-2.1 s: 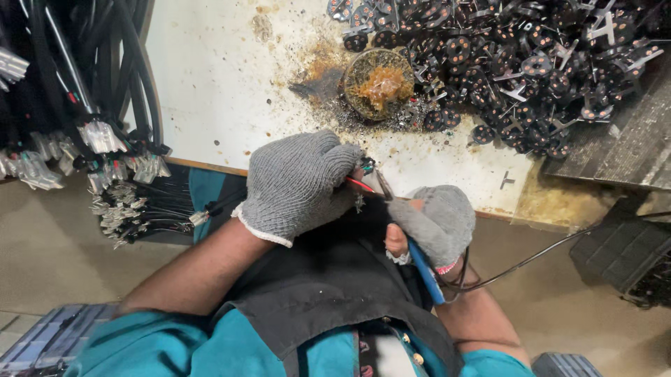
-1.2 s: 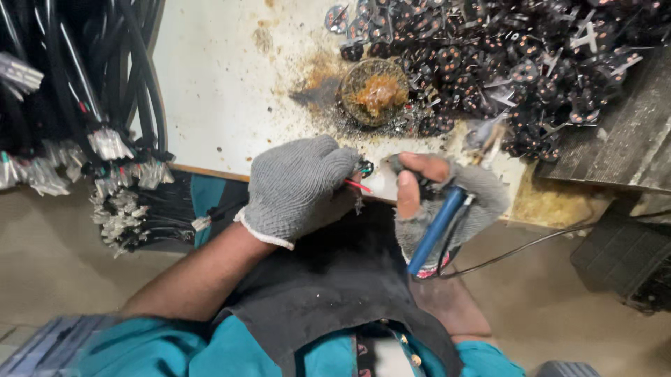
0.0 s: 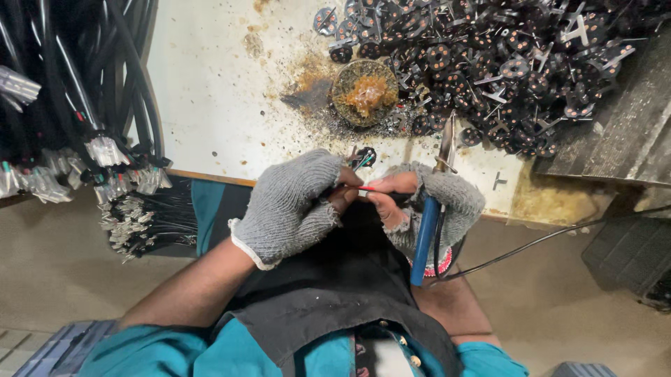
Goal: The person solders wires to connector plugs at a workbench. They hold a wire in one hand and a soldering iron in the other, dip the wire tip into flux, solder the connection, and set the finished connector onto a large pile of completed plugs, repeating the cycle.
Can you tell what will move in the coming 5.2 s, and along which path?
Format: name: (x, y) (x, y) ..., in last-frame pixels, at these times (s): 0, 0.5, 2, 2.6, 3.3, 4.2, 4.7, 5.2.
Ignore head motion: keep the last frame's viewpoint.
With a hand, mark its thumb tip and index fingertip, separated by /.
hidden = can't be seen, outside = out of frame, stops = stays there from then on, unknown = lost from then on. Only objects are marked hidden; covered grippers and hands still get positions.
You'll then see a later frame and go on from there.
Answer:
blue-handled soldering iron: (432, 206) (431, 213) (433, 198) (416, 236) (402, 217) (392, 208) (392, 208) (408, 249)
black cable with colored wires and round connector: (346, 186) (350, 189) (295, 98) (317, 210) (330, 190) (343, 180) stops
left hand: (350, 195)/(353, 184) (356, 206)/(345, 196) (328, 103)/(314, 101) (332, 240)/(321, 227) (334, 198)/(325, 188) (340, 193)/(333, 180) (344, 187)/(337, 176) (342, 187)/(344, 169)
right hand: (371, 188)/(380, 186) (375, 198)/(381, 197) (387, 170)/(398, 172) (382, 207)/(384, 181) (362, 192)/(360, 166) (349, 195)/(361, 173) (348, 192)/(358, 171) (375, 229)/(384, 212)

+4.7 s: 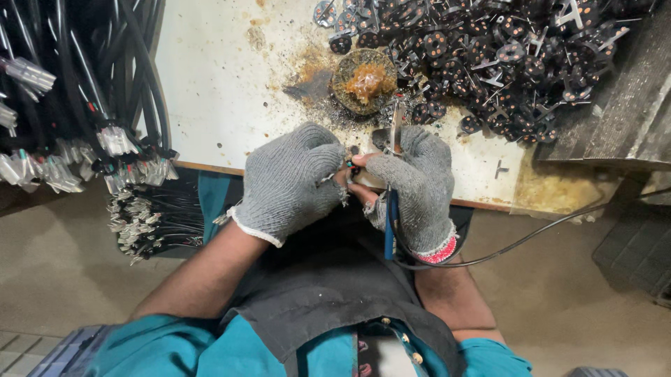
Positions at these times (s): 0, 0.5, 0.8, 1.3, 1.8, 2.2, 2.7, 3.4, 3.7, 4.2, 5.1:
blue-handled soldering iron: (393, 195) (410, 234) (403, 238) (396, 239) (402, 241) (403, 241) (414, 240) (497, 187) (438, 189) (399, 201) (409, 194)
round black connector plug: hidden hidden hidden hidden hidden hidden hidden hidden (388, 169) (372, 168) (377, 153)
right hand: (349, 180)/(358, 158) (377, 216)/(386, 199) (377, 221)/(379, 210) (370, 225)/(368, 208) (379, 222)/(378, 206) (373, 226)/(375, 208) (385, 218)/(391, 203) (445, 152)/(468, 141) (395, 176)/(418, 165) (378, 166)/(376, 160) (374, 164)/(388, 157)

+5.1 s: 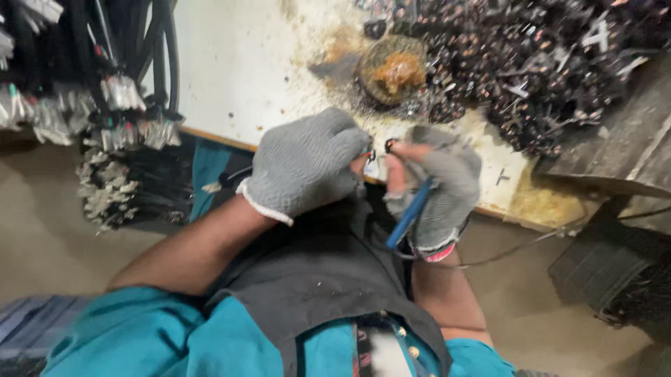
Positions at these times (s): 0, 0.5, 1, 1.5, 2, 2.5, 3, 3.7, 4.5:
blue-handled soldering iron: (425, 188) (422, 193) (439, 192) (420, 190) (414, 191) (419, 189) (452, 227) (447, 202) (452, 190)
black cable with colored wires and round connector: (367, 156) (369, 165) (315, 163) hidden hidden hidden hidden hidden hidden
black cable with red and green wires: hidden hidden hidden hidden outside (282, 150) (332, 212) (366, 185) (375, 180)
round black connector plug: (392, 146) (393, 145) (395, 145) (393, 145) (377, 147) stops
left hand: (362, 160)/(363, 144) (363, 173)/(357, 157) (302, 192)/(302, 155) outside (196, 53)/(158, 26) (255, 183)/(267, 154) (296, 236)/(307, 209) (368, 197)/(370, 181) (370, 189)/(374, 178)
right hand: (392, 155)/(408, 150) (365, 182)/(385, 150) (386, 175)/(400, 153) (397, 162)/(392, 149) (380, 159)/(391, 146) (376, 167)/(396, 141) (390, 217)/(392, 210) (391, 192)/(392, 188) (388, 183)/(397, 176)

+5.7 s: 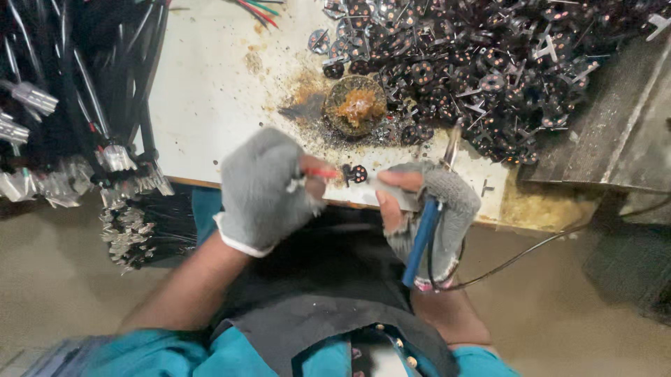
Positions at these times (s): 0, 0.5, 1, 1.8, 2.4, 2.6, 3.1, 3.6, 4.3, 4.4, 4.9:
blue-handled soldering iron: (432, 206) (396, 207) (387, 211) (408, 236) (397, 246) (390, 254) (398, 246) (391, 250) (439, 218) (415, 211) (416, 206)
black cable with red and green wires: (312, 172) (312, 121) (308, 137) (339, 182) (344, 180) (344, 180) (345, 179) (346, 178) (344, 178) (343, 179) (336, 182)
left hand: (314, 174)/(312, 171) (330, 129)/(321, 119) (325, 141)/(316, 139) (343, 184)/(334, 174) (340, 188)/(336, 173) (341, 194)/(335, 175) (343, 188)/(335, 172) (347, 186)/(337, 172) (342, 183)/(334, 173) (340, 182)/(333, 173) (326, 189)/(324, 186)
right hand: (383, 193)/(408, 175) (371, 182)/(371, 171) (348, 188)/(361, 170) (381, 229)/(392, 206) (369, 228)/(371, 215) (371, 220)/(375, 234) (375, 233)/(382, 215) (366, 231)/(371, 218) (406, 232)/(451, 184) (386, 211)/(421, 179) (358, 204)/(373, 204)

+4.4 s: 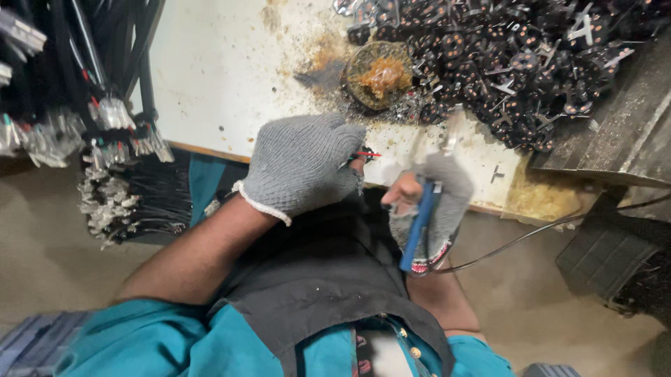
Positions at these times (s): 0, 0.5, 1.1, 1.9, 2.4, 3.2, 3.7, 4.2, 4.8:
blue-handled soldering iron: (431, 192) (435, 186) (438, 183) (447, 190) (417, 179) (410, 182) (446, 182) (449, 174) (446, 170)
black cable with red and green wires: (358, 155) (351, 157) (357, 168) (365, 170) (352, 172) (352, 174) (315, 110) (326, 81) (323, 82)
round black connector plug: (366, 154) (364, 154) (374, 155) (376, 144) (366, 140) (366, 138) (318, 64) (334, 23) (332, 27)
left hand: (354, 158)/(347, 148) (343, 164)/(338, 161) (356, 176)/(351, 167) (363, 178)/(356, 175) (352, 186)/(348, 180) (354, 181)/(346, 180) (343, 123)/(327, 120) (349, 87)/(336, 78) (348, 87)/(337, 79)
right hand: (402, 190)/(438, 159) (375, 181)/(389, 182) (389, 178)/(438, 163) (398, 189)/(424, 163) (365, 180)/(410, 160) (370, 183)/(411, 156) (398, 167)/(411, 172) (396, 152)/(404, 158) (398, 152)/(448, 139)

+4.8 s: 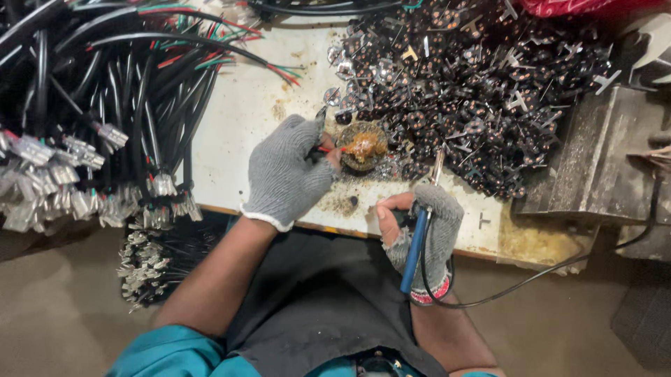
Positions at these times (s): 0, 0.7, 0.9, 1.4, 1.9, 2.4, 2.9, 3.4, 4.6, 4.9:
blue-handled soldering iron: (424, 217) (420, 253) (414, 259) (392, 231) (391, 233) (391, 233) (402, 269) (390, 283) (394, 280) (399, 281)
black cable with red and green wires: (317, 153) (340, 246) (337, 243) (336, 215) (345, 213) (346, 212) (346, 211) (350, 207) stops
round black connector plug: (321, 115) (367, 225) (364, 225) (355, 208) stops
left hand: (336, 155)/(327, 150) (348, 263)/(343, 261) (354, 260)/(345, 259) (340, 228)/(334, 214) (344, 221)/(341, 212) (348, 215)/(345, 206) (349, 214)/(344, 206) (348, 216)/(347, 201) stops
right hand: (383, 204)/(420, 190) (370, 229)/(392, 234) (364, 236)/(377, 221) (360, 215)/(365, 196) (356, 214)/(365, 203) (353, 221)/(365, 201) (375, 269)/(384, 235) (365, 251)/(375, 274) (378, 268)/(374, 252) (370, 268)/(379, 252)

